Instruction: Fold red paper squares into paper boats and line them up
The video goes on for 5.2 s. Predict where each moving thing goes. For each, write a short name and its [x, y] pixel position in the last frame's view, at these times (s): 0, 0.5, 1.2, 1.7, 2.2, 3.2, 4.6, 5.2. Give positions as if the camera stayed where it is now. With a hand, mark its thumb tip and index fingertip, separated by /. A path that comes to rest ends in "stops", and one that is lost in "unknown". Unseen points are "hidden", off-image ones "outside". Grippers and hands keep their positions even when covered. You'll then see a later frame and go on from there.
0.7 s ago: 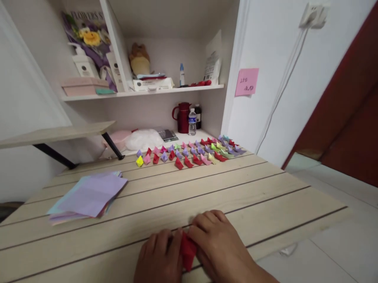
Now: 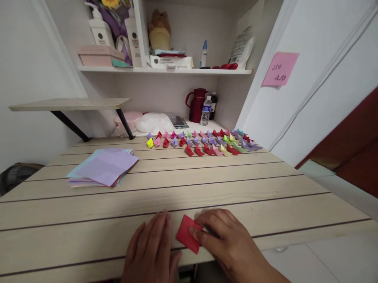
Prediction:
red origami paper: [189, 233] [191, 235] [193, 245] [192, 245] [192, 245] [190, 244] [194, 249] [194, 250]
left hand: [177, 248]/[177, 222] [184, 264]/[194, 240] [185, 263]/[190, 241] [185, 256]/[189, 238] [181, 245]/[187, 237] [176, 244]/[183, 240] [182, 243]/[182, 244] [179, 243]/[182, 245]
right hand: [201, 235]/[193, 235] [204, 252]/[190, 225] [202, 262]/[191, 238] [204, 240]/[196, 241] [202, 242]/[198, 242] [201, 242]/[193, 241] [201, 238]/[199, 240] [196, 230]/[203, 239]

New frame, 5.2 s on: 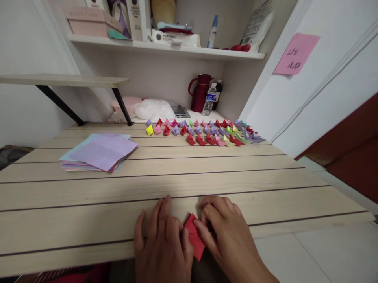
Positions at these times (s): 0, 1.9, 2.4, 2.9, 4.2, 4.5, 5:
red origami paper: [194, 236] [198, 248] [197, 241] [197, 234] [199, 234] [197, 224] [195, 224]
left hand: [179, 229]/[182, 230] [180, 258]/[189, 245] unknown
right hand: [197, 217]/[204, 225] [210, 253]/[199, 250] unknown

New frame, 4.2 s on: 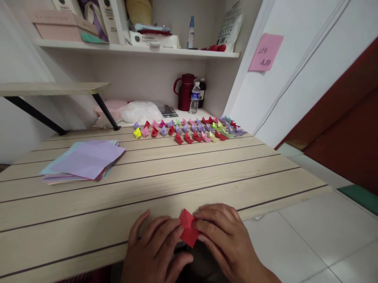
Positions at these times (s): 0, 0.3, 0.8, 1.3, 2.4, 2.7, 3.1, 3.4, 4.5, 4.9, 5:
red origami paper: [188, 227] [186, 219] [185, 218] [182, 219] [182, 215] [183, 217] [194, 239] [199, 192] [176, 143] [173, 142] [173, 141]
left hand: [186, 247]/[186, 231] [177, 230]/[182, 227] [180, 222]/[174, 224] [175, 215]/[174, 218] [168, 253]/[179, 220] [175, 251]/[176, 222] [180, 259]/[178, 240] [170, 200]/[170, 193] [174, 144]/[175, 149] [172, 142]/[170, 150] [171, 142]/[169, 149]
right hand: [202, 234]/[193, 227] [198, 224]/[192, 223] [193, 216]/[196, 222] [195, 218]/[179, 209] [204, 240]/[185, 223] [200, 237]/[185, 219] [208, 241]/[199, 242] [200, 195]/[204, 201] [175, 140]/[180, 147] [173, 145]/[176, 148] [172, 145]/[177, 151]

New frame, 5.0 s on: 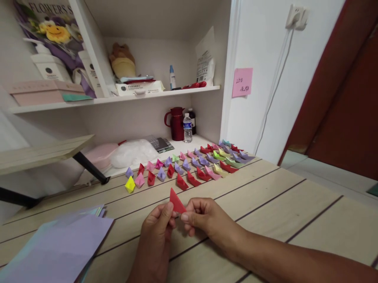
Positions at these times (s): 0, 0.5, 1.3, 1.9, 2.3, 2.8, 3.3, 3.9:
red origami paper: [177, 203] [179, 213] [184, 215] [186, 222] [187, 221] [187, 219] [189, 214] [191, 208]
left hand: [175, 203]/[173, 212] [174, 205]/[173, 229] [179, 208]/[175, 232] [183, 213]/[177, 236] [182, 212]/[176, 235] [181, 208]/[178, 228] [185, 207]/[185, 213] [176, 202]/[184, 198]
right hand: [178, 216]/[186, 219] [176, 239]/[188, 242] [186, 211]/[174, 200] [187, 210]/[181, 215] [187, 212]/[179, 212] [183, 218]/[176, 206] [184, 215]/[183, 203] [193, 206]/[195, 206]

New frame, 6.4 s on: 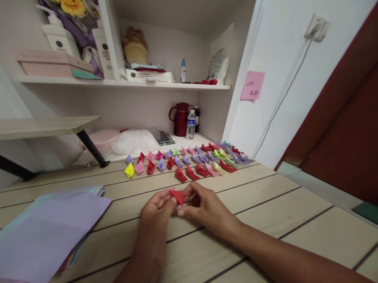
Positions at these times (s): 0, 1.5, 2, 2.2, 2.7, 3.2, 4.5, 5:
red origami paper: [177, 197] [180, 200] [180, 202] [180, 203] [183, 193] [183, 197] [182, 200] [185, 189]
left hand: [179, 196]/[174, 190] [181, 195]/[182, 202] [180, 199]/[181, 208] [179, 198]/[180, 206] [182, 200]/[181, 203] [180, 197]/[179, 206] [179, 199]/[177, 208] [181, 200]/[184, 201]
right hand: [176, 214]/[185, 202] [175, 220]/[181, 214] [176, 211]/[180, 220] [175, 210]/[178, 221] [180, 199]/[182, 210] [174, 214]/[179, 219] [185, 199]/[189, 204] [187, 189]/[190, 194]

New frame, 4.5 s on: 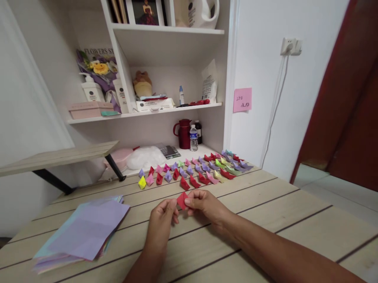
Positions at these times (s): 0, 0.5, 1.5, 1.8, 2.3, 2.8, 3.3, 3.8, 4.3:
red origami paper: [182, 201] [186, 194] [185, 193] [185, 193] [180, 198] [185, 196] [180, 203] [182, 203] [185, 202]
left hand: [179, 200]/[179, 209] [181, 201]/[185, 203] [177, 200]/[181, 201] [181, 201]/[183, 204] [176, 197]/[174, 223] [173, 195]/[183, 206] [179, 200]/[178, 213] [180, 201]/[182, 213] [181, 201]/[183, 212]
right hand: [183, 200]/[189, 205] [187, 194]/[190, 198] [186, 193]/[190, 197] [186, 192]/[190, 197] [184, 197]/[183, 202] [191, 193]/[187, 199] [185, 198]/[181, 200] [180, 213]/[179, 188] [182, 208]/[182, 199]

